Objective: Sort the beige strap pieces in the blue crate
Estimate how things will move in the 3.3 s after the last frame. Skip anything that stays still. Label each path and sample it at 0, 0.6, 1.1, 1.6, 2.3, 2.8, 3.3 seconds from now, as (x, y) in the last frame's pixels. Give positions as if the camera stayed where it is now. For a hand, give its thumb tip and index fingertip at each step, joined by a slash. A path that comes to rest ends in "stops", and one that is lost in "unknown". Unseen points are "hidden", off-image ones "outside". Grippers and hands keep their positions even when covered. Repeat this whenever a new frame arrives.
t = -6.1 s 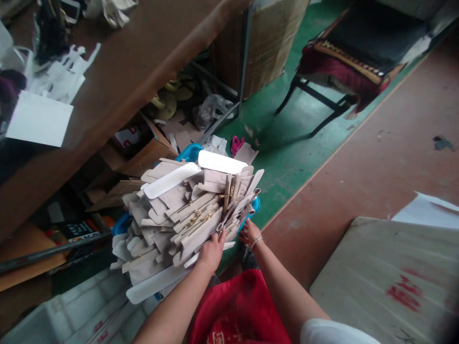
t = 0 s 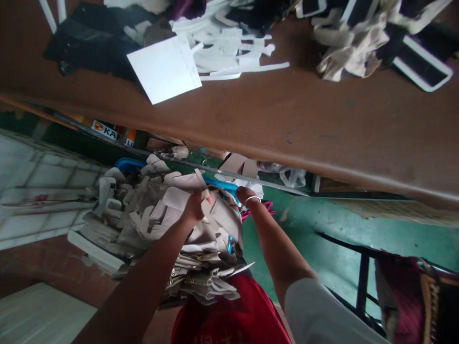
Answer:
small folded beige strip: (205, 195) (226, 177) hidden hidden hidden (175, 169) (162, 180)
folded beige leather piece: hidden (274, 202) (240, 200) (223, 201) hidden hidden hidden
left hand: (211, 203)/(209, 206) (227, 191)/(231, 182) unknown
right hand: (229, 189)/(231, 191) (283, 207)/(277, 196) (250, 200)/(245, 195) (230, 198)/(229, 195) (197, 210)/(200, 200) (205, 191)/(211, 192) (195, 215)/(198, 207)

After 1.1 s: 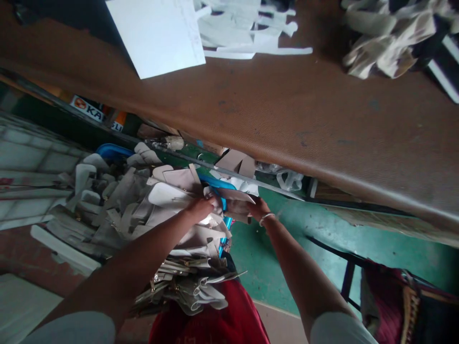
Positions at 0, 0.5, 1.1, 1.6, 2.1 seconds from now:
small folded beige strip: hidden hidden hidden (166, 161) (149, 174)
folded beige leather piece: (237, 202) (218, 201) hidden hidden hidden
right hand: (247, 203)/(242, 196) (226, 198)/(225, 195) (188, 210)/(193, 198) (199, 189)/(205, 190) (185, 216)/(189, 206)

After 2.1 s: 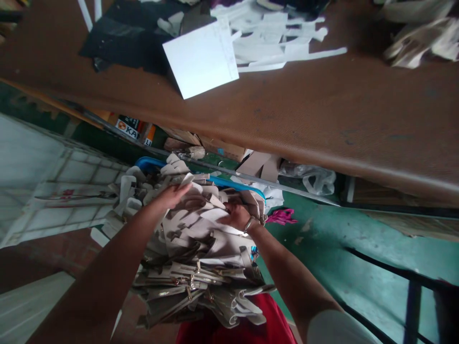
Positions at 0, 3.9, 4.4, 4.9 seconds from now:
right hand: (219, 222)/(221, 212) (260, 210)/(257, 202) (277, 266)/(278, 241) (245, 280)/(245, 278)

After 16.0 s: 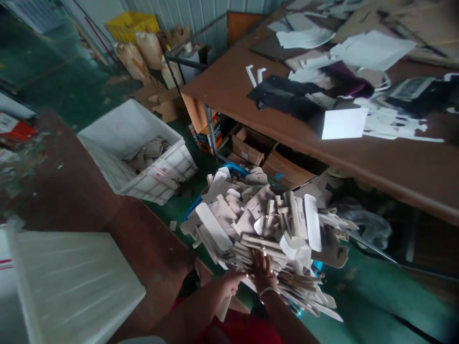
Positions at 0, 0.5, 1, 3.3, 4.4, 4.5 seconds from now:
small folded beige strip: hidden hidden (170, 238) hidden (221, 175) (222, 176)
beige piece with long rounded flap: (214, 226) (214, 226) (214, 226) (216, 196) (230, 186) (230, 186)
wide beige leather panel: hidden hidden hidden (225, 215) (214, 211) (215, 214)
right hand: (254, 272)/(253, 253) (231, 253)/(241, 235) (214, 219)/(223, 205) (242, 197)/(249, 194) (221, 201)/(234, 199) (225, 207)/(240, 207)

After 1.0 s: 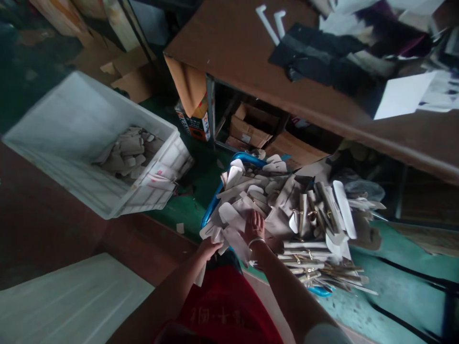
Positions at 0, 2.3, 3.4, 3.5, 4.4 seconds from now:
small folded beige strip: (202, 269) hidden (237, 175) (238, 176) (221, 171)
beige piece with long rounded flap: (234, 219) (236, 199) (252, 187) (252, 187) (254, 180)
wide beige leather panel: hidden (256, 225) (242, 222) (243, 224) (234, 200)
left hand: (222, 243)/(217, 244) (239, 188)/(236, 189) (239, 182)/(236, 166) (239, 184)/(236, 167) (228, 176)/(224, 172)
right hand: (243, 230)/(250, 213) (269, 198)/(274, 192) (248, 209)/(262, 203) (253, 214)/(270, 211) (262, 200)/(267, 199)

